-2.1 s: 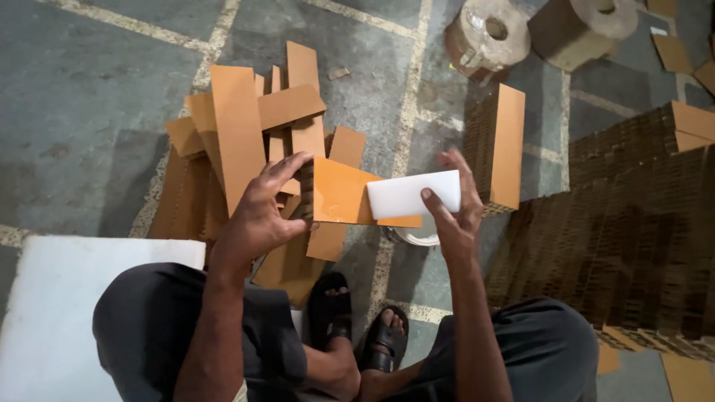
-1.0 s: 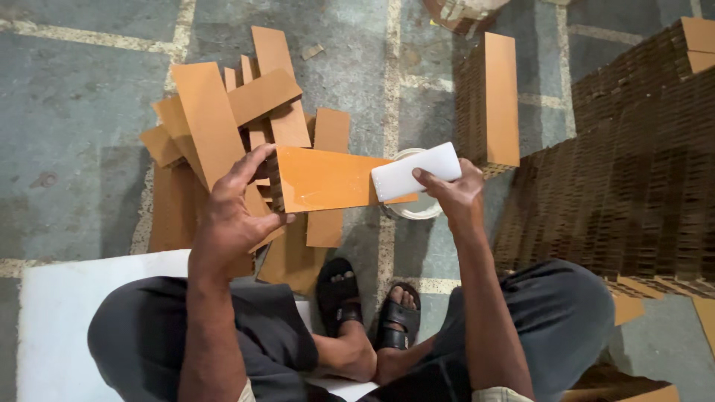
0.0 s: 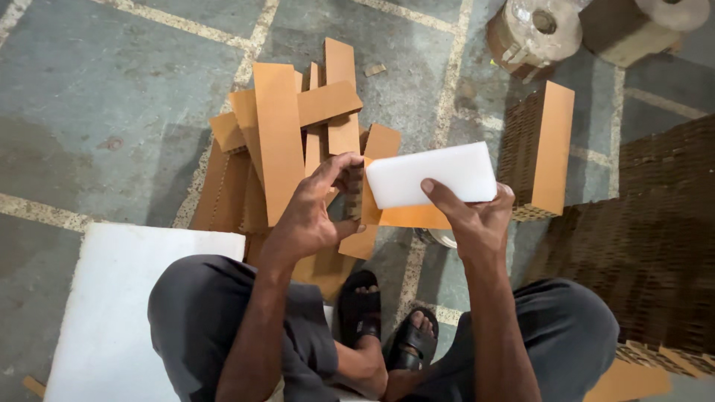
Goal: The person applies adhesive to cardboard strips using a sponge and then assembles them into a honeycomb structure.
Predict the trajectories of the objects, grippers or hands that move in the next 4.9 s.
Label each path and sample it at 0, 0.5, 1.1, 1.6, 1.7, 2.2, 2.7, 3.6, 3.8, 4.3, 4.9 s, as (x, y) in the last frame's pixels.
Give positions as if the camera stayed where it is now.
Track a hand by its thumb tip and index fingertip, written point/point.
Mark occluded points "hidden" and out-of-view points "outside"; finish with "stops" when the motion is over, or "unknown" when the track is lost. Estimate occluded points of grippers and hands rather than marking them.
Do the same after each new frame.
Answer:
white foam sponge: (431, 176) (427, 216) (436, 230) (419, 234) (418, 234) (422, 213) (449, 214) (453, 163) (467, 173) (486, 195) (499, 207)
orange-brown honeycomb cardboard strip: (397, 214) (392, 186) (379, 194) (378, 190) (378, 190) (377, 179) (393, 189) (408, 198) (413, 199) (416, 197) (407, 193)
left hand: (368, 226)/(363, 157) (363, 226)/(361, 155) (355, 225)/(354, 160) (365, 227)/(355, 159) (366, 226)/(356, 161) (354, 224)/(352, 160) (361, 223)/(359, 157) (364, 224)/(368, 160) (364, 223)/(368, 159) (365, 222)/(367, 158) (356, 217)/(352, 154)
right hand: (431, 186)/(438, 174) (428, 228)/(430, 200) (440, 233)/(435, 209) (426, 238)/(424, 210) (422, 235)/(424, 208) (421, 221)/(435, 198) (443, 228)/(449, 209) (444, 169)/(451, 160) (457, 174)/(466, 167) (478, 197)/(488, 196) (490, 209)/(507, 205)

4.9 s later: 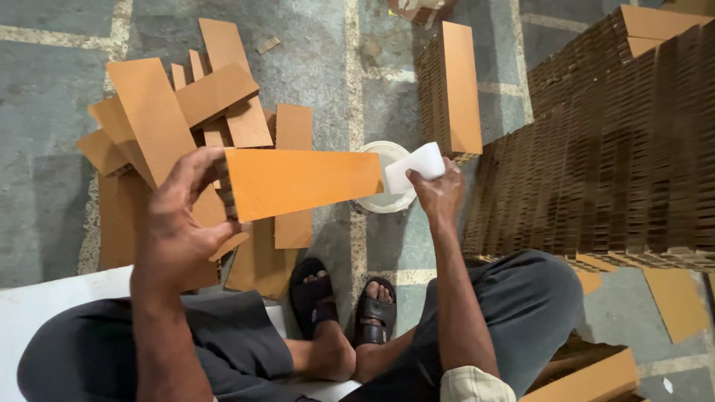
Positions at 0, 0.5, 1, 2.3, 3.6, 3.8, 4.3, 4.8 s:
white foam sponge: (414, 168) (416, 168) (416, 168) (396, 190) stops
orange-brown honeycomb cardboard strip: (304, 181) (296, 176) (292, 175) (301, 106) (346, 7) (332, 30) (272, 79) (224, 78)
brown honeycomb cardboard strip: (156, 128) (156, 128) (156, 128) (156, 128) (132, 127) (154, 80) (181, 121) (186, 112)
left hand: (255, 220)/(227, 153) (244, 211)/(210, 144) (230, 210)/(202, 146) (233, 205)/(167, 147) (164, 155)/(133, 153) (152, 167)/(157, 111) (208, 217)/(176, 123) (229, 220)/(187, 119)
right hand: (409, 171)/(424, 163) (416, 170)/(425, 162) (420, 173)/(438, 168) (323, 140)/(291, 115) (398, 41)/(361, 28) (377, 54)/(344, 48) (287, 148)/(292, 75) (247, 160)/(254, 76)

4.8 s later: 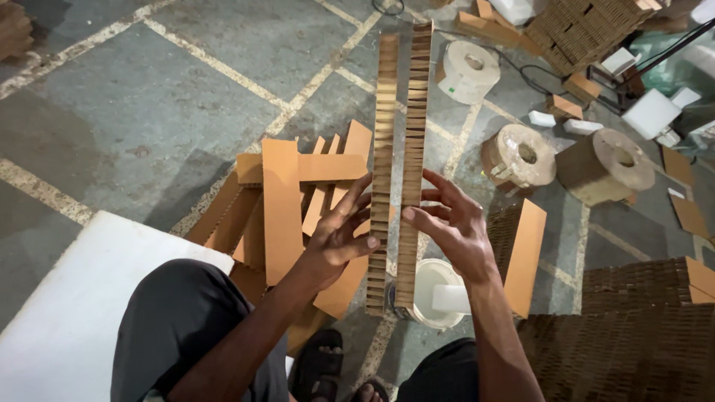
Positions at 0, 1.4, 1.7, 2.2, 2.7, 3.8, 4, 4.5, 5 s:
orange-brown honeycomb cardboard strip: (414, 165) (399, 165) (392, 172) (381, 177) (369, 182) (347, 162) (350, 164) (373, 194) (420, 211)
brown honeycomb cardboard strip: (382, 173) (380, 165) (374, 175) (358, 185) (342, 188) hidden hidden (376, 160) (421, 182)
left hand: (376, 244)/(374, 177) (378, 236)/(369, 169) (383, 246)/(370, 173) (345, 204)/(333, 145) (347, 189)/(319, 144) (263, 162)/(251, 163) (267, 160)/(256, 165) (263, 180)/(247, 148) (295, 217)/(282, 161)
right hand: (409, 213)/(423, 171) (399, 218)/(408, 173) (392, 225)/(407, 173) (391, 249)/(429, 178) (385, 252)/(416, 181) (484, 209)/(485, 191) (481, 224)/(469, 207) (500, 241)/(508, 221) (524, 243)/(529, 225)

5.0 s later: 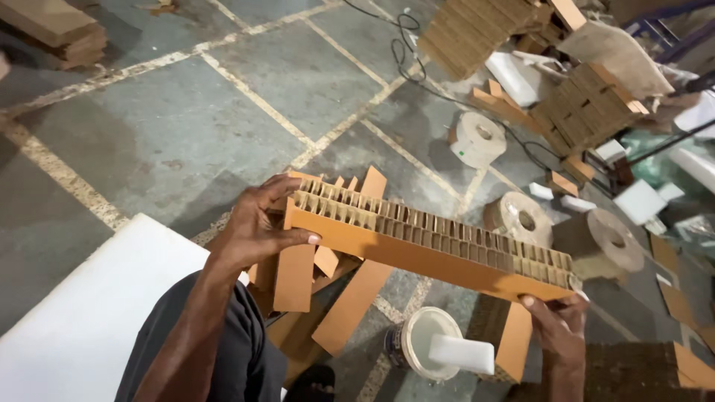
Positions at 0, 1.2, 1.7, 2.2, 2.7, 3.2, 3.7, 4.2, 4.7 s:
orange-brown honeycomb cardboard strip: (430, 252) (446, 258) (439, 255) (412, 245) (409, 246) (421, 231) (426, 228) stops
brown honeycomb cardboard strip: (433, 227) (452, 233) (444, 232) (420, 217) (417, 218) (415, 256) (418, 255) (420, 251) (423, 251)
left hand: (317, 241)/(314, 190) (327, 241)/(321, 184) (326, 245)/(322, 190) (323, 226)/(321, 181) (318, 225)/(317, 179) (341, 197)/(338, 192) (339, 182)/(335, 189) stops
right hand: (526, 298)/(531, 280) (535, 296)/(545, 282) (530, 302)/(536, 285) (524, 299)/(531, 280) (526, 300)/(540, 283) (515, 273)/(509, 265) (524, 265)/(517, 266) (530, 262)/(525, 261) (527, 255)/(518, 254)

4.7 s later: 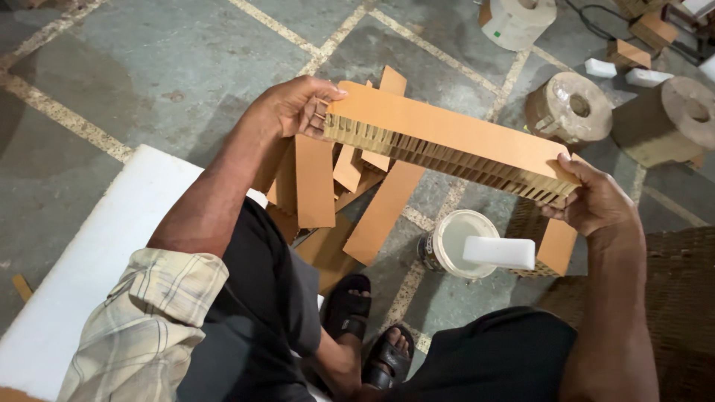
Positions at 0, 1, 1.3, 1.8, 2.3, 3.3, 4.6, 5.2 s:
orange-brown honeycomb cardboard strip: (449, 136) (422, 84) (403, 86) (378, 91) (395, 107) (444, 150) (414, 119) (386, 115)
brown honeycomb cardboard strip: (442, 164) (406, 116) (389, 115) (357, 113) (372, 125) (424, 153) (372, 113) (411, 84)
left hand: (341, 94)/(345, 106) (324, 93)/(350, 85) (356, 94)/(357, 88) (345, 86)/(356, 74) (356, 97)/(372, 82) (414, 150)/(421, 111) (415, 132)/(406, 113) (357, 115)/(350, 87)
right hand: (565, 156)/(554, 157) (558, 155)/(536, 162) (546, 153)/(508, 167) (454, 237)/(476, 145) (443, 232)/(452, 160) (426, 184)/(437, 129) (404, 163)/(448, 101) (488, 214)/(526, 136)

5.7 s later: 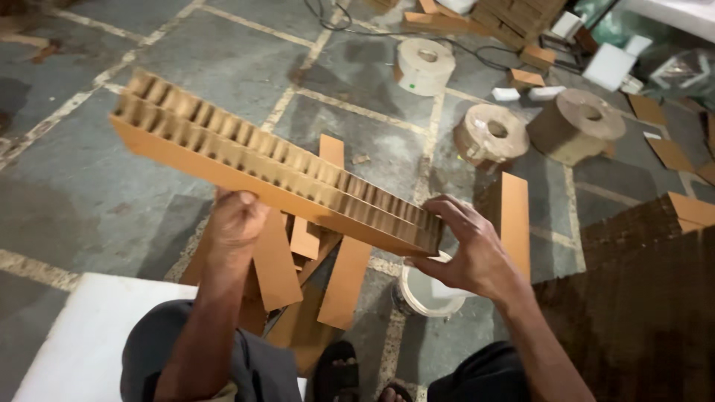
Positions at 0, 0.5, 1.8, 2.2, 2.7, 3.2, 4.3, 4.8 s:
orange-brown honeycomb cardboard strip: (274, 184) (268, 179) (325, 190) (326, 188) (321, 175) (345, 169) (349, 127) (354, 137)
brown honeycomb cardboard strip: (284, 155) (277, 148) (335, 163) (336, 161) (334, 175) (333, 186) (368, 117) (375, 128)
left hand: (252, 197)/(242, 180) (232, 189)/(226, 170) (281, 193)/(275, 176) (282, 191)/(276, 176) (287, 152)/(285, 161) (281, 142)/(297, 154) (357, 192)/(341, 142) (360, 194)/(345, 144)
right hand: (409, 264)/(421, 208) (415, 252)/(430, 208) (418, 247)/(425, 208) (414, 247)/(424, 207) (405, 229)/(405, 218) (426, 199)/(419, 204) (386, 226)/(388, 177) (391, 228)/(390, 180)

